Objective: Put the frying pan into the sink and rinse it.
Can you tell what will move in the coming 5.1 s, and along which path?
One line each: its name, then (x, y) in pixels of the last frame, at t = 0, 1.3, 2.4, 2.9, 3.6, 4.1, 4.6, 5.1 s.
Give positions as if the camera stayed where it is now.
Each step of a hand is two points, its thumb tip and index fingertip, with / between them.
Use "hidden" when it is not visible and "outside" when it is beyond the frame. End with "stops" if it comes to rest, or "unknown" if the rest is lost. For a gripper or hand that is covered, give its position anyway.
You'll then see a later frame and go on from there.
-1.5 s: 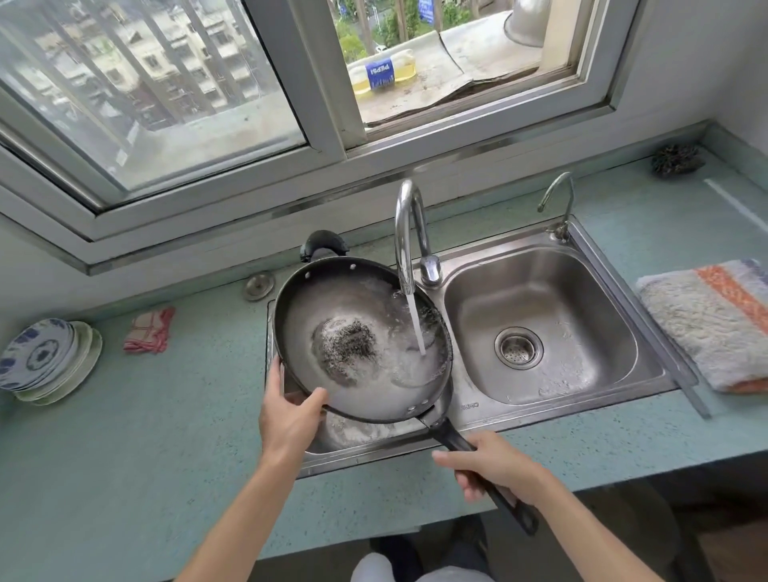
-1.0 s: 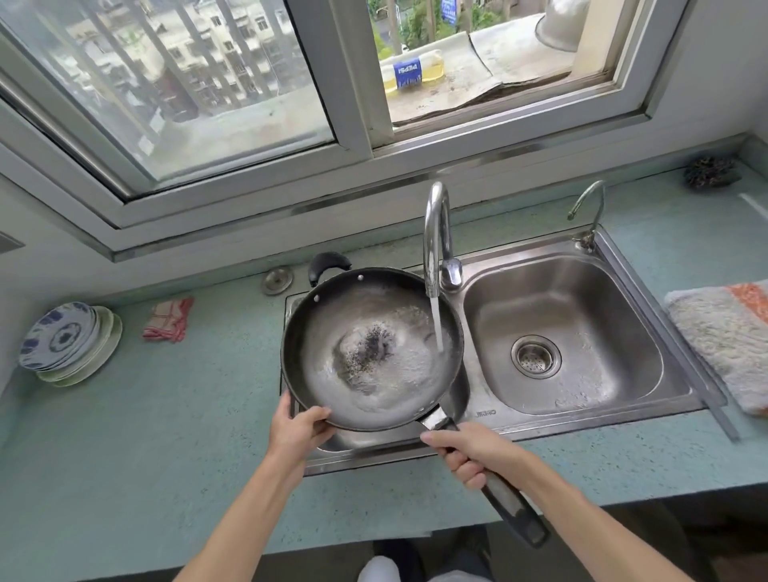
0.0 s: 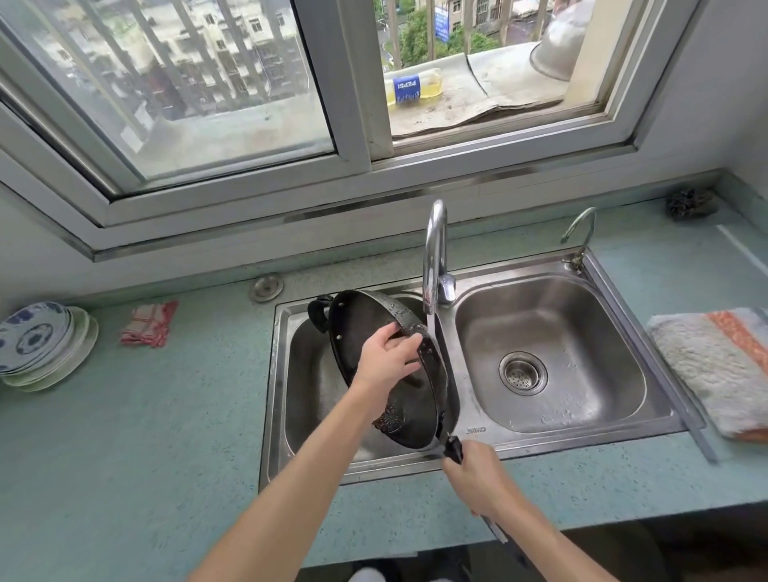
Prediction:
black frying pan: (386, 367) (391, 346) (381, 372) (381, 374) (425, 395) (427, 392) (425, 389) (425, 397)
left hand: (419, 338)/(399, 325) (369, 373)/(364, 358) (324, 432)/(328, 430) (325, 440)/(328, 434) (358, 436)/(365, 430) (358, 419)/(359, 414) (354, 388)/(368, 401) (352, 376)/(366, 399)
right hand: (453, 459)/(462, 472) (459, 440)/(472, 451) (473, 416)/(487, 418) (468, 419)/(481, 420) (489, 504)/(500, 497) (446, 500)/(471, 516) (431, 505)/(445, 526) (431, 527)/(450, 555)

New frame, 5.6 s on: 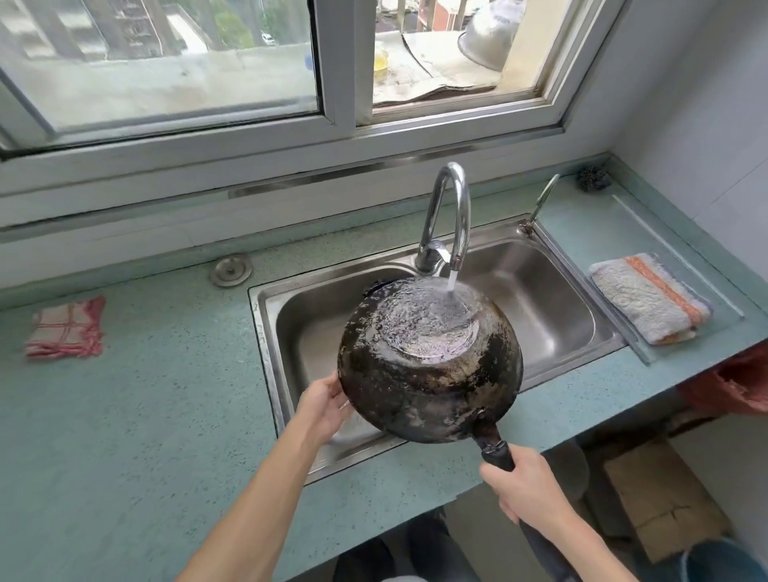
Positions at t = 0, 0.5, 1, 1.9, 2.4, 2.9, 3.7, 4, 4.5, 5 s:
black frying pan: (430, 359) (395, 347) (381, 347) (346, 322) (350, 314) (388, 315) (374, 322) (387, 305) (402, 308) (402, 307)
left hand: (339, 376)/(353, 374) (310, 379)/(305, 384) (313, 351)/(320, 351) (375, 412)/(391, 431) (381, 389)/(382, 394) (398, 392)/(389, 392) (455, 400)/(461, 400) (450, 387)/(459, 389) (460, 373)/(467, 382) (451, 369)/(451, 389)
right hand: (485, 470)/(506, 480) (476, 443)/(494, 446) (468, 425)/(490, 419) (421, 392)/(439, 396) (424, 404)/(450, 398) (458, 425)/(479, 428) (433, 432)/(435, 424) (429, 423)/(427, 412) (460, 427)/(465, 449) (495, 433)/(510, 464)

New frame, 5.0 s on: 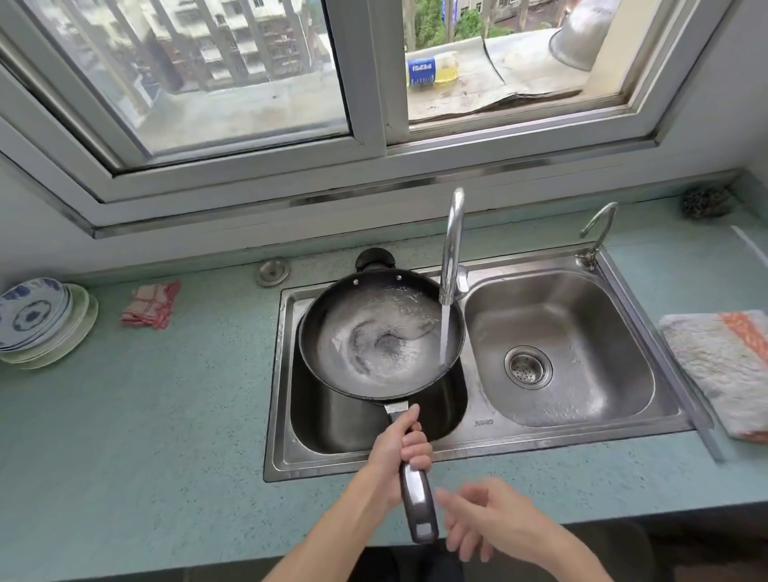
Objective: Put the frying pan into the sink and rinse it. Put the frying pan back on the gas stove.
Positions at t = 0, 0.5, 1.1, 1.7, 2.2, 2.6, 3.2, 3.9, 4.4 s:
black frying pan: (382, 334) (380, 319) (337, 305) (335, 299) (322, 286) (299, 296) (148, 476) outside hidden
left hand: (422, 408)/(413, 430) (405, 408)/(395, 422) (362, 406)/(343, 429) (360, 401)/(348, 424) (361, 397)/(361, 437) (355, 401)/(354, 427) (305, 490)/(288, 512) outside outside
right hand: (430, 492)/(447, 530) (493, 330)/(475, 305) (481, 328)/(462, 281) (444, 391)/(441, 367) (366, 534)/(384, 511) (349, 538)/(328, 506) outside outside outside

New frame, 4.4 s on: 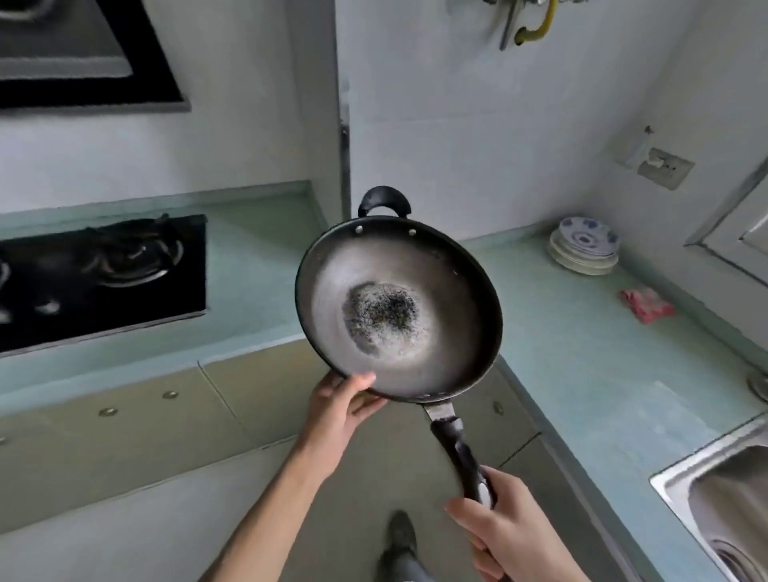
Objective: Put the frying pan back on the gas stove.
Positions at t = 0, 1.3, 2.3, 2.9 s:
black frying pan: (398, 308) (113, 206) (86, 206) (80, 210)
left hand: (375, 382)/(371, 368) (62, 251)/(63, 255) (58, 255)/(62, 261) (52, 257)/(65, 275)
right hand: (455, 513)/(480, 510) (197, 281)/(210, 271) (156, 259)/(167, 257) (149, 263)/(163, 237)

